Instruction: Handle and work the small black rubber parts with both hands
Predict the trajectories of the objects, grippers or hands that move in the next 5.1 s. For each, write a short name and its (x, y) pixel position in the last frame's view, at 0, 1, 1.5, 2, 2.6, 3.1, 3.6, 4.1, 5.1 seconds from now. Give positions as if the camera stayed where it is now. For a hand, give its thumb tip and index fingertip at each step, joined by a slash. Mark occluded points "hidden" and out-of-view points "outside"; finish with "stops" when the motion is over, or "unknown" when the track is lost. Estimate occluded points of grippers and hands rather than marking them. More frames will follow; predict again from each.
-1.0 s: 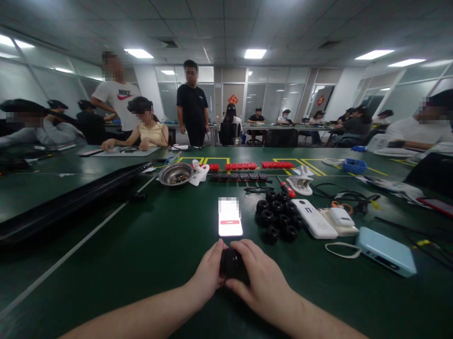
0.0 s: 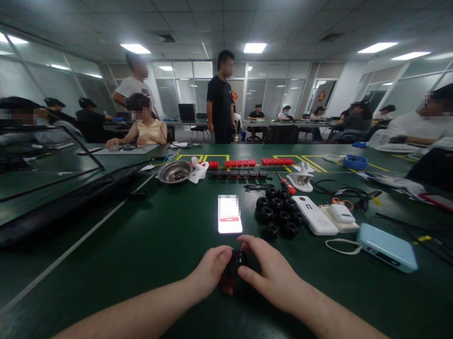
black rubber toy wheel assembly: (236, 263) (233, 253) stops
left hand: (233, 245)/(238, 262) (232, 241)/(236, 247) (235, 245)/(237, 248) (234, 244)/(236, 248) (235, 244)/(236, 245) (233, 242)/(238, 249) (233, 241)/(237, 246) stops
right hand: (240, 269)/(237, 246) (242, 259)/(242, 253) (241, 257)/(241, 246) (241, 261)/(240, 246) (242, 260)/(240, 248) (242, 263)/(237, 245) stops

